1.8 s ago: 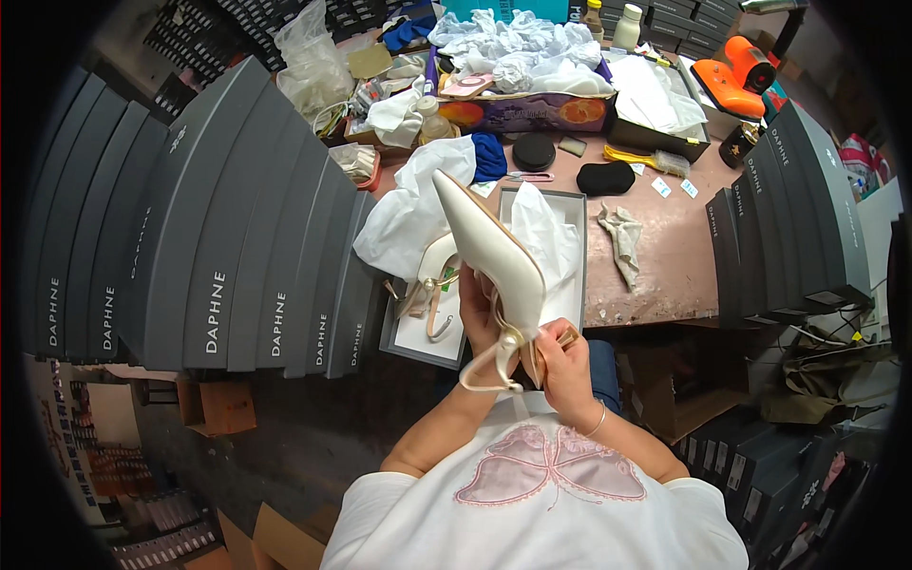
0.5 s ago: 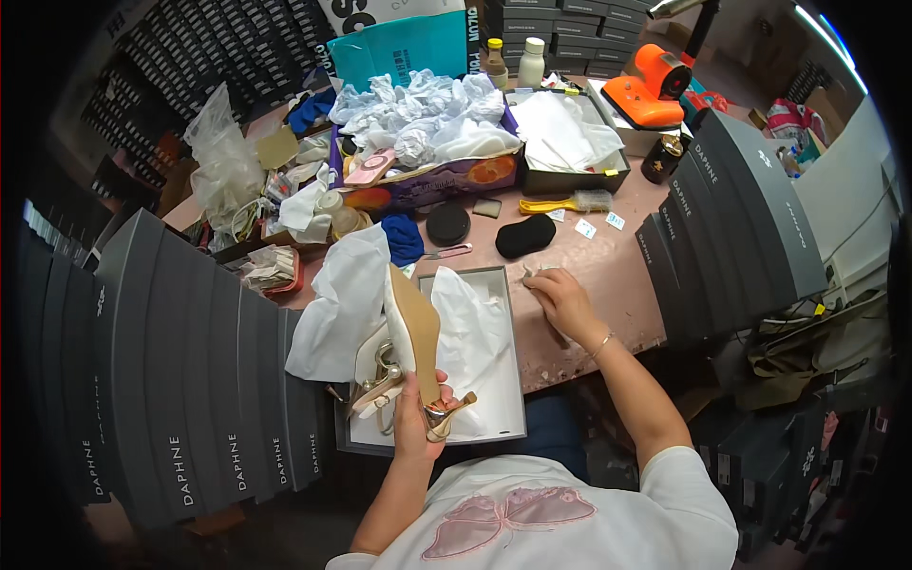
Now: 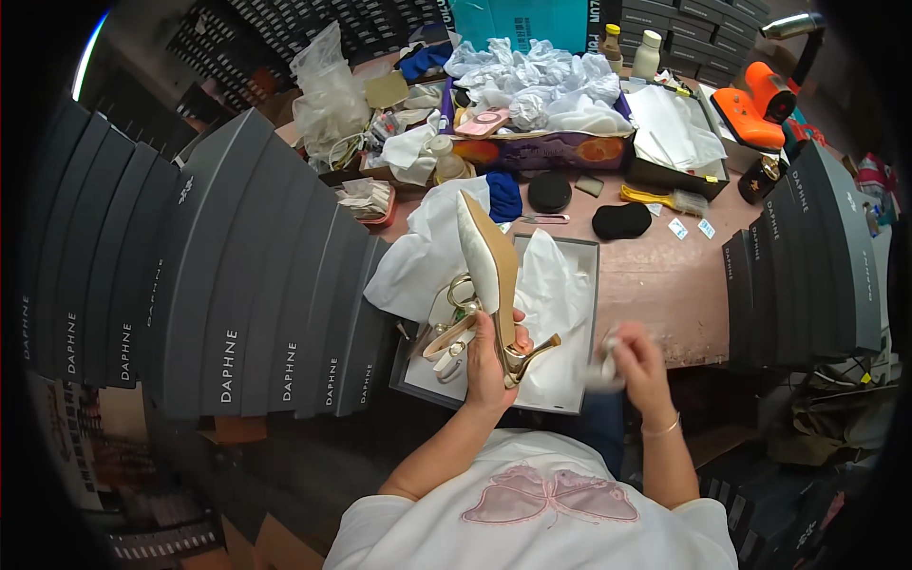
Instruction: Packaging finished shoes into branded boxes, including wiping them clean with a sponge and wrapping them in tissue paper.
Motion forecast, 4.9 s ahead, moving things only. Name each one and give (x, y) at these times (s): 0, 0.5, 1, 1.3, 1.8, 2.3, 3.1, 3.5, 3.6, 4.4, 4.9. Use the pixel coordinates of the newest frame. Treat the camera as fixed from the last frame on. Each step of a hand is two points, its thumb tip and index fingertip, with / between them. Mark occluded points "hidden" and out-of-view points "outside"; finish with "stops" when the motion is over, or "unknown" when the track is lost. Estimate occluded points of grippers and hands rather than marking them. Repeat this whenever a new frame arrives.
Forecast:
white high-heeled shoe: (490, 282) (492, 311) (484, 315) (486, 316) (484, 317) (482, 311) (467, 310) (470, 312) (482, 315) (506, 320) (492, 306)
small beige wiping cloth: (604, 366) (523, 431) (514, 396) (510, 400) (512, 407) (516, 424) (512, 437) (530, 438) (535, 437) (502, 433) (633, 312)
left hand: (473, 313)/(516, 315) (476, 336)/(517, 341) (469, 338)/(509, 344) (471, 341)/(512, 347) (466, 341)/(510, 348) (465, 343)/(508, 348) (456, 336)/(495, 341) (456, 327)/(486, 325) (460, 327)/(493, 328) (469, 352)/(508, 363) (466, 320)/(496, 324)
right hand: (609, 347)/(606, 342) (530, 415)/(525, 399) (522, 407)/(516, 392) (517, 413)/(512, 402) (516, 415)/(513, 403) (516, 411)/(514, 401) (502, 407)/(498, 401) (530, 407)/(533, 400) (538, 407)/(541, 398) (507, 422)/(503, 413) (639, 292)/(640, 278)

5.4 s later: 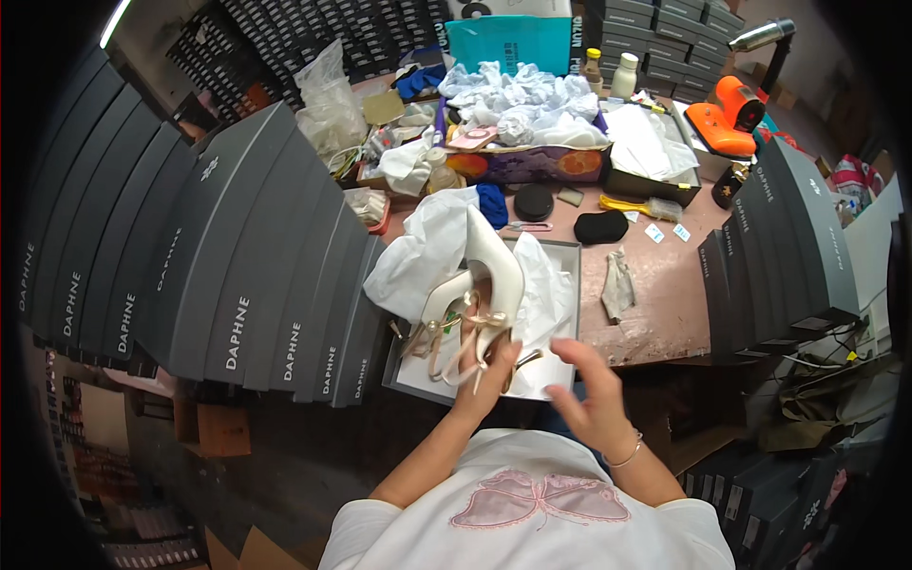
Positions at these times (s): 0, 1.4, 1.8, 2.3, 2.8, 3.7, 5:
white high-heeled shoe: (492, 299) (666, 353) (662, 360) (576, 350) (592, 345) hidden hidden
white high-heeled shoe: (437, 313) (437, 313) (437, 313) (437, 313) (437, 313) (494, 291) (638, 341)
white tissue shoe bag: (543, 292) (562, 287) (568, 231) (572, 288) (583, 320) (646, 292) (646, 292)
white tissue shoe bag: (420, 254) (420, 254) (420, 254) (420, 254) (420, 254) (420, 254) (499, 285)
left hand: (512, 346)/(493, 317) (568, 238)/(566, 247) (543, 243)/(553, 223) (525, 349)/(558, 325) (598, 419)/(636, 404) (475, 337)/(482, 320) (548, 347)/(536, 334)
right hand: (542, 388)/(556, 347) (673, 376)/(647, 354) (680, 391)/(643, 371) (600, 356)/(580, 349) (591, 325)/(577, 316) (484, 391)/(510, 310) (646, 395)/(632, 354)

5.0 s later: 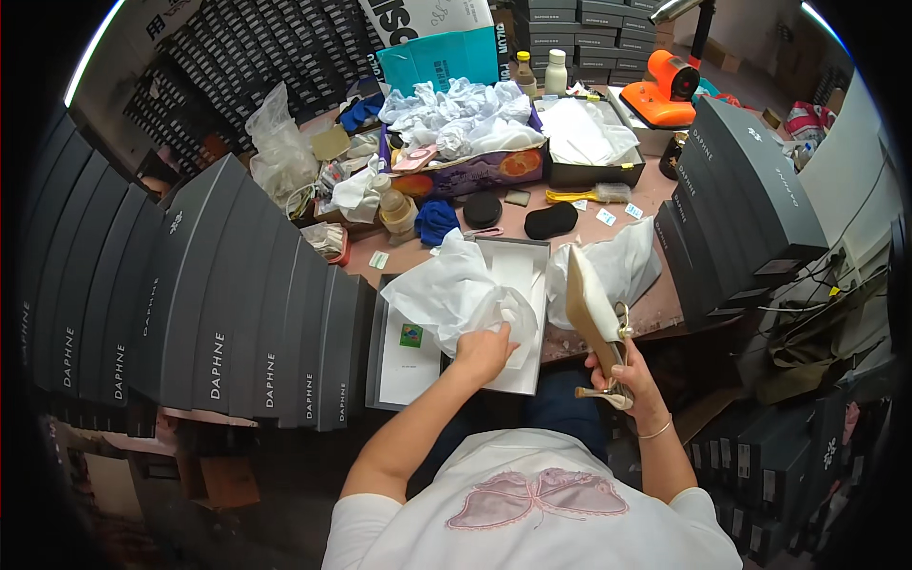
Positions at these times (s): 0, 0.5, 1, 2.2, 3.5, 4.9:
white high-heeled shoe: (597, 321) (505, 339) (496, 355) hidden hidden hidden
white tissue shoe bag: (459, 292) (444, 302) (414, 354) (398, 337) (412, 362) (483, 307)
translucent white divider sheet: (498, 296) (498, 296) (498, 296) (498, 296) (498, 296) (469, 330)
left hand: (517, 344)/(504, 333) (455, 366)/(446, 371) (451, 330)/(444, 301) (415, 362)/(409, 347) (388, 381)/(415, 358) (466, 350)/(461, 326)
right hand: (615, 371)/(597, 335) (517, 349)/(502, 337) (533, 349)/(499, 371) (418, 365)/(407, 345) (478, 434)/(464, 443) (498, 363)/(504, 339)

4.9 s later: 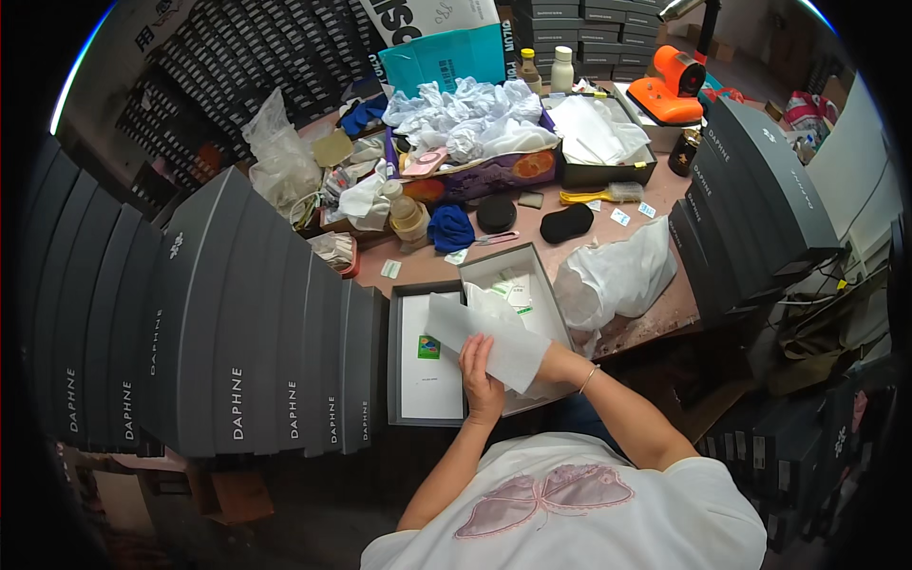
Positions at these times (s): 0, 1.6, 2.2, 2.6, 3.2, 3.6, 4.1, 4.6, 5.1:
white tissue shoe bag: (616, 279) (616, 279) (616, 279) (629, 277) (597, 326) (539, 311) (514, 315) (508, 313) (515, 332)
white tissue shoe bag: (499, 316) (534, 367) (534, 367) (534, 367) (534, 367) (534, 367) hidden hidden hidden
translucent white divider sheet: (487, 342) (503, 336) (513, 337) (527, 334) (490, 293) hidden hidden hidden hidden
left hand: (485, 362)/(479, 338) (520, 326)/(512, 318) (515, 411)/(495, 406) (526, 351)/(528, 349) (535, 332)/(550, 315) (501, 287)/(477, 281) (513, 309)/(498, 283) (478, 382)/(456, 352) (480, 387)/(456, 352)
right hand: (517, 372)/(520, 347) (677, 382)/(680, 383) (564, 354)/(561, 327) (599, 264)/(595, 255) (597, 415)/(581, 408) (557, 339)/(559, 305) (534, 323)/(530, 307) (525, 324)/(510, 304) outside/(464, 567)

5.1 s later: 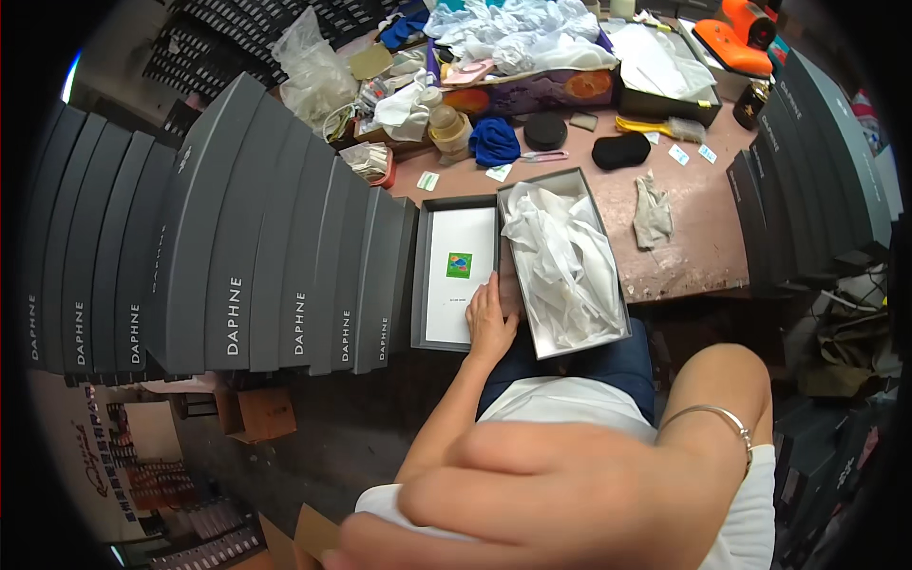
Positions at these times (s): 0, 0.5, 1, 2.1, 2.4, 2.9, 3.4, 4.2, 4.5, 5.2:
gray shoebox base: (563, 264) (563, 264) (563, 264) (864, 142) (856, 143) stops
gray DAPHNE shoebox lid: (459, 272) (455, 273) (596, 249) hidden hidden hidden hidden hidden hidden hidden
gray shoebox base: (228, 239) (228, 239) (228, 239) (228, 239) (228, 239) (209, 252) (545, 270) (569, 246) stops
gray DAPHNE shoebox lid: (177, 217) (177, 217) (177, 217) (177, 217) (177, 217) (172, 226) (540, 247) (504, 231) (453, 288) (453, 288)
white tissue shoe bag: hidden hidden hidden hidden hidden hidden hidden (577, 232) (578, 238) (639, 259)
left hand: (514, 313)/(492, 272) (497, 318)/(487, 301) (538, 315)/(533, 286) (667, 334)/(684, 273) (581, 330)/(583, 291) (527, 325)/(522, 285) (478, 284)/(500, 272) (417, 287)/(429, 255) (497, 284)/(486, 254) (571, 253)/(580, 235)
right hand: outside/(434, 551) (373, 542)/outside (633, 237)/(629, 222) unknown

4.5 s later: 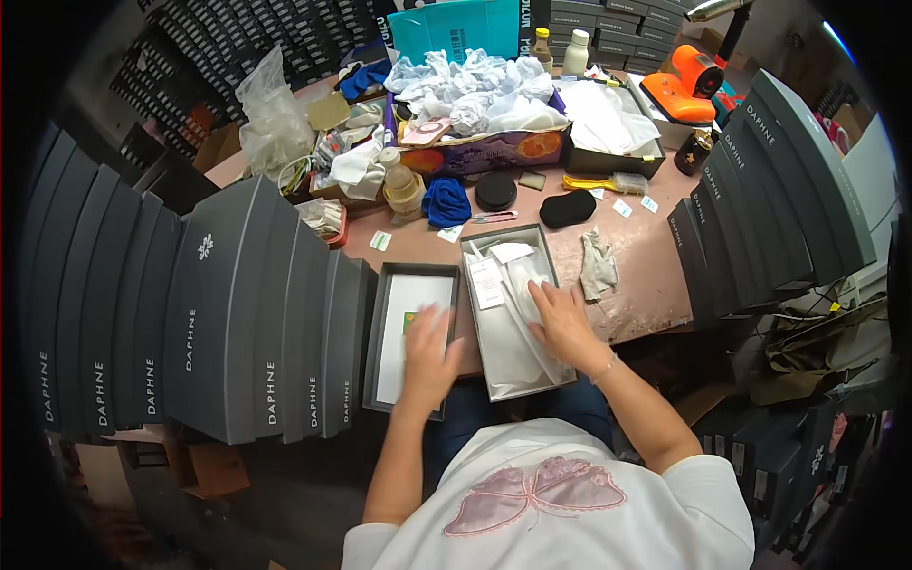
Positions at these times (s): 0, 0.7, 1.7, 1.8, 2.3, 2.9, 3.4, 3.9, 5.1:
white tissue shoe bag: (532, 296) (590, 314) (487, 330) (487, 326) (477, 315) (404, 290) (418, 290) stops
white high-heeled shoe: hidden hidden hidden hidden hidden (574, 301) (515, 384) (496, 378) (469, 401)
crumpled white paper stuffing: hidden hidden hidden hidden hidden hidden (519, 379) (501, 392) (528, 268)
left hand: (456, 344)/(444, 315) (524, 310)/(532, 292) (418, 314)/(439, 296) (419, 312)/(434, 296) (458, 302)/(437, 273) (408, 314)/(391, 281) (450, 349)/(439, 313) (499, 413)/(485, 365) (433, 350)/(427, 334)
right hand: (531, 325)/(530, 284) (600, 294)/(580, 266) (534, 392)/(525, 386) (514, 392)/(508, 376) (515, 376)/(526, 327) (596, 331)/(604, 291) (551, 372)/(538, 336) (503, 396)/(502, 373) (444, 409)/(445, 394)

